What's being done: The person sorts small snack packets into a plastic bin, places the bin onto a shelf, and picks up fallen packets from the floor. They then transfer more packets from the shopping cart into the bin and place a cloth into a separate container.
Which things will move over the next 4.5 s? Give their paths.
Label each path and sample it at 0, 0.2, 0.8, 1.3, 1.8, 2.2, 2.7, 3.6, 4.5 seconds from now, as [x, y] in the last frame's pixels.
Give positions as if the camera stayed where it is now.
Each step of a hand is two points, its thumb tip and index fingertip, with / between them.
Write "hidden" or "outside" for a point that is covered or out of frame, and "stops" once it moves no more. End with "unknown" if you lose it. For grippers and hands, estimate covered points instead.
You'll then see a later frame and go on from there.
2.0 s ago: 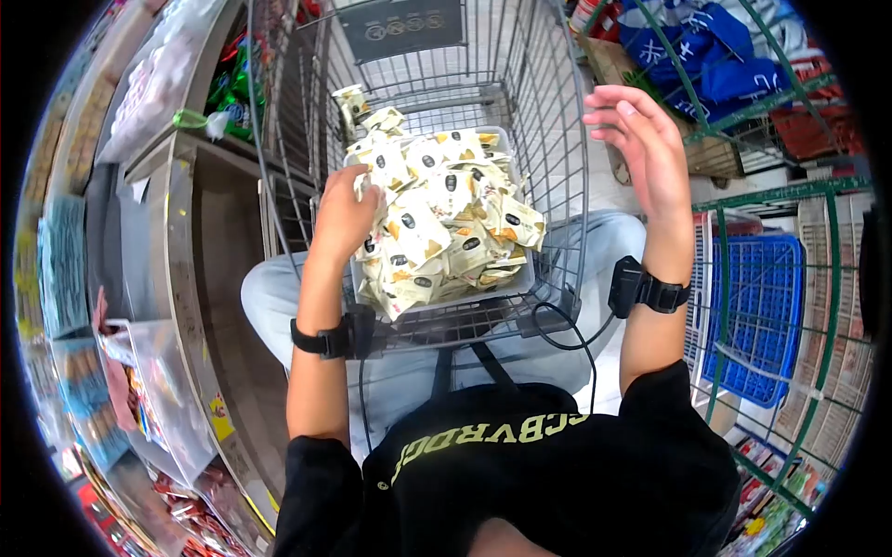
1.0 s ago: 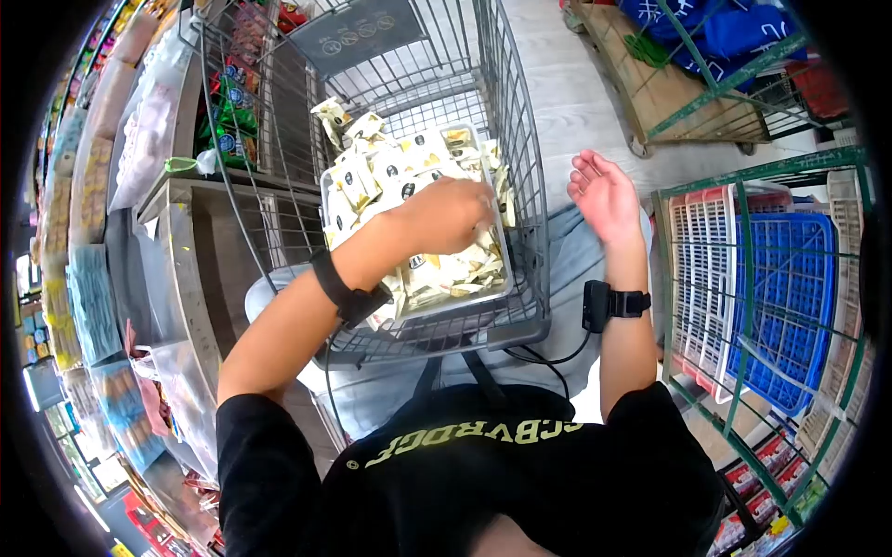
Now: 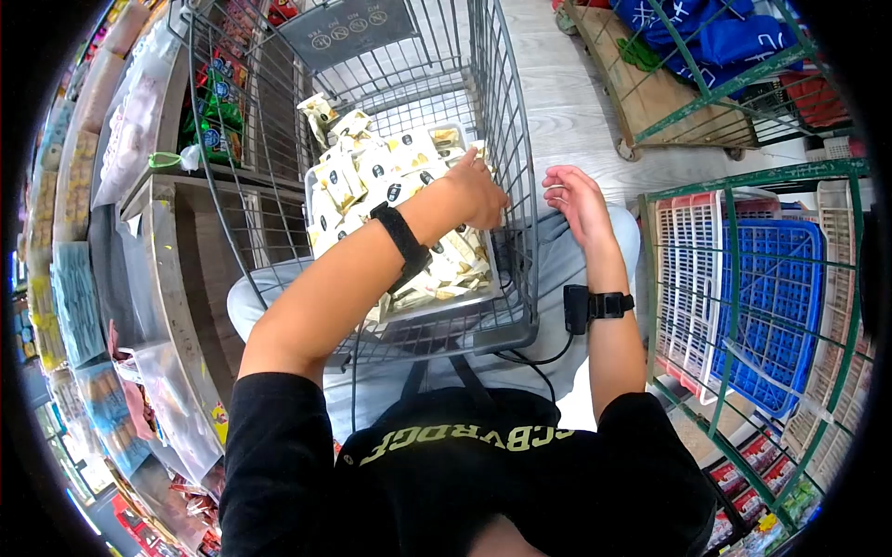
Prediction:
left hand: [503, 222]/[501, 199] [500, 222]/[498, 203] [497, 220]/[495, 202] [488, 221]/[490, 207] [487, 220]/[491, 206] [485, 218]/[484, 207] [486, 221]/[483, 209] [491, 226]/[489, 209] [488, 227]/[480, 212]
right hand: [563, 168]/[550, 168] [561, 169]/[549, 169] [558, 171]/[546, 172] [556, 171]/[544, 172] [552, 173]/[540, 176] [548, 174]/[536, 177] [542, 176]/[531, 179] [541, 180]/[531, 182] [536, 181]/[529, 183]

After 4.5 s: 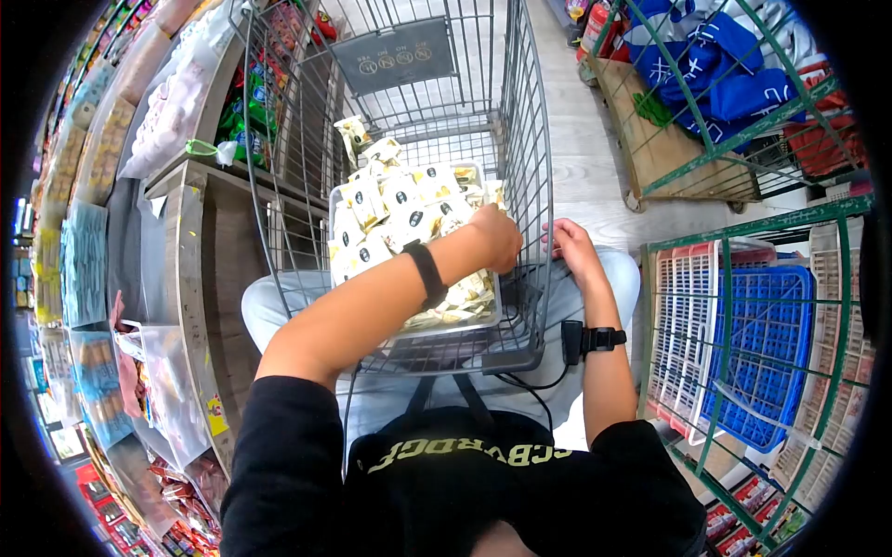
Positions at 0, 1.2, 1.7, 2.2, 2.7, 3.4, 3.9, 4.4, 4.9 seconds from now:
small cream snack packet: [495, 192] [495, 192] hidden hidden hidden [434, 128] hidden hidden hidden
left hand: [504, 260]/[497, 247] [429, 198]/[430, 194] [497, 192]/[494, 191] [493, 204]/[493, 198] [501, 194]/[497, 185] [437, 154]/[452, 133] [404, 262]/[415, 252] [381, 208]/[380, 203] [353, 229]/[355, 224]
right hand: [550, 222]/[544, 225] [542, 224]/[536, 225] [540, 223]/[533, 223] [535, 231]/[527, 224] [534, 228]/[529, 227] [543, 236]/[534, 228] [574, 209]/[567, 206] [365, 141]/[371, 133] [351, 162]/[368, 151]

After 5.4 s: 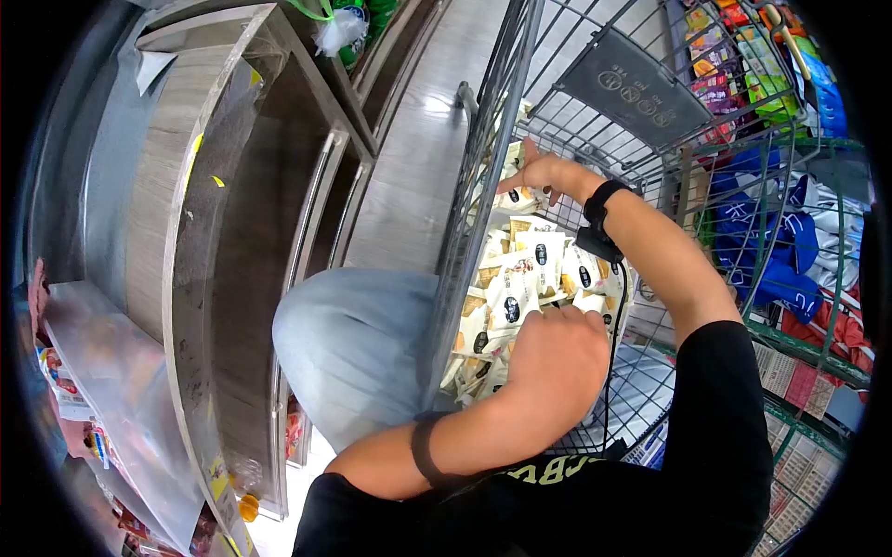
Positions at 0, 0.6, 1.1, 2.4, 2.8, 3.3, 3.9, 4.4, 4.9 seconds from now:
bunch of cream snack packets: [513, 188] [511, 187] [504, 182] [622, 336] [606, 378] [599, 384] [638, 360] [559, 406] [551, 416]
left hand: [577, 346]/[571, 335] [593, 350]/[573, 335] [594, 350]/[572, 332] [625, 369]/[628, 311] [574, 323]/[567, 278] [611, 383]/[605, 361] [620, 326]/[600, 321] [568, 287]/[557, 274] [560, 299]/[555, 281]
right hand: [496, 188]/[533, 136] [492, 187]/[505, 153] [489, 199]/[490, 168] [627, 385]/[636, 332] [613, 411]/[627, 360] [603, 418]/[622, 358] [650, 387]/[662, 355] [578, 430]/[582, 408] [581, 428]/[586, 409]

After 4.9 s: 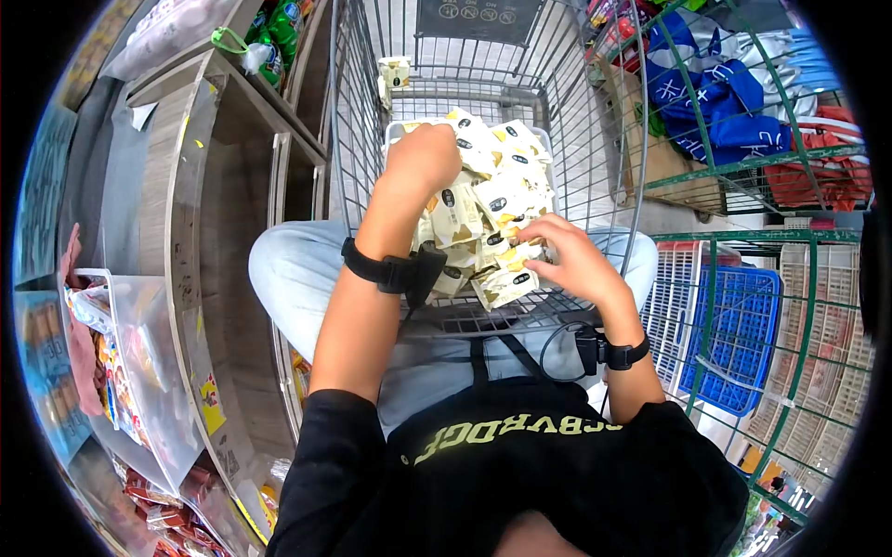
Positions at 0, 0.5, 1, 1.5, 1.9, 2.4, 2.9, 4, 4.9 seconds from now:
small bunch of cream snack packets: [393, 75] [393, 75] [393, 75] [393, 75] [393, 75] [393, 75] [406, 81] [401, 92] [505, 43]
left hand: [443, 147]/[442, 144] [446, 149]/[441, 140] [458, 141]/[438, 141] [468, 146]/[444, 146] [469, 149]/[445, 149] [471, 148]/[445, 149] [471, 150]/[445, 151] [475, 160]/[451, 141] [478, 159]/[467, 143]
right hand: [531, 265]/[522, 239] [544, 224]/[543, 207] [447, 78]/[447, 71] [386, 97]/[377, 62] [401, 89]/[379, 83] [410, 135]/[406, 133] [406, 69]/[407, 76] [399, 88]/[403, 90] [507, 37]/[510, 24]

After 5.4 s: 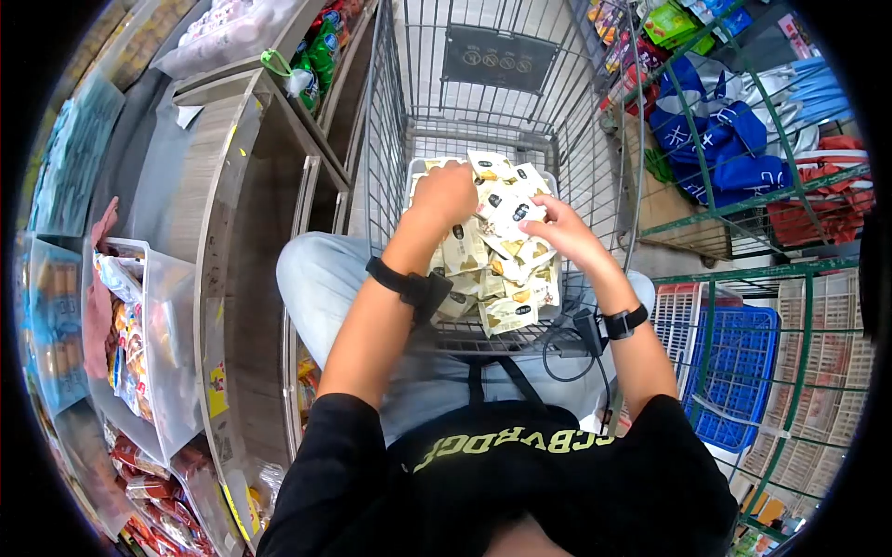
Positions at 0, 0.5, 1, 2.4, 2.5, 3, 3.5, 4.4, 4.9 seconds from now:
left hand: [466, 182]/[461, 175] [475, 180]/[469, 170] [503, 168]/[486, 150] [452, 191]/[406, 188] [440, 207]/[401, 207] [428, 201]/[427, 217] [440, 209]/[435, 216] [552, 327]/[521, 332] [545, 337]/[523, 328]
right hand: [521, 222]/[524, 208] [537, 216]/[536, 201] [550, 215]/[549, 206] [540, 229]/[552, 210] [537, 232]/[551, 210] [536, 221]/[555, 214] [541, 224]/[552, 223] [549, 249]/[564, 230] [553, 250]/[563, 232]

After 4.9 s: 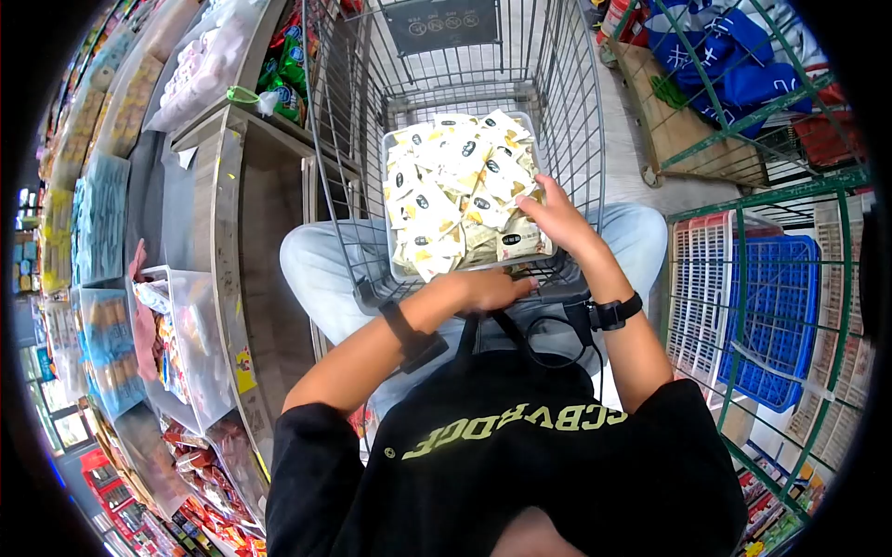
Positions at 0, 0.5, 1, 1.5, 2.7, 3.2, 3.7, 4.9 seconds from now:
clear plastic bin of snack packets: [464, 196] [464, 193] [463, 189] [462, 191] [435, 132] [320, 92] [110, 167] [133, 199]
left hand: [532, 287]/[517, 280] [539, 273]/[515, 278] [446, 210]/[459, 221] [398, 171]/[398, 172] [353, 135]/[374, 138] [177, 132]/[224, 111] [31, 255]/[64, 218] [88, 250]/[106, 243]
right hand: [518, 194]/[536, 174] [521, 186]/[548, 174] [522, 183]/[541, 171] [518, 177]/[540, 170] [524, 88]/[526, 93] outside unknown

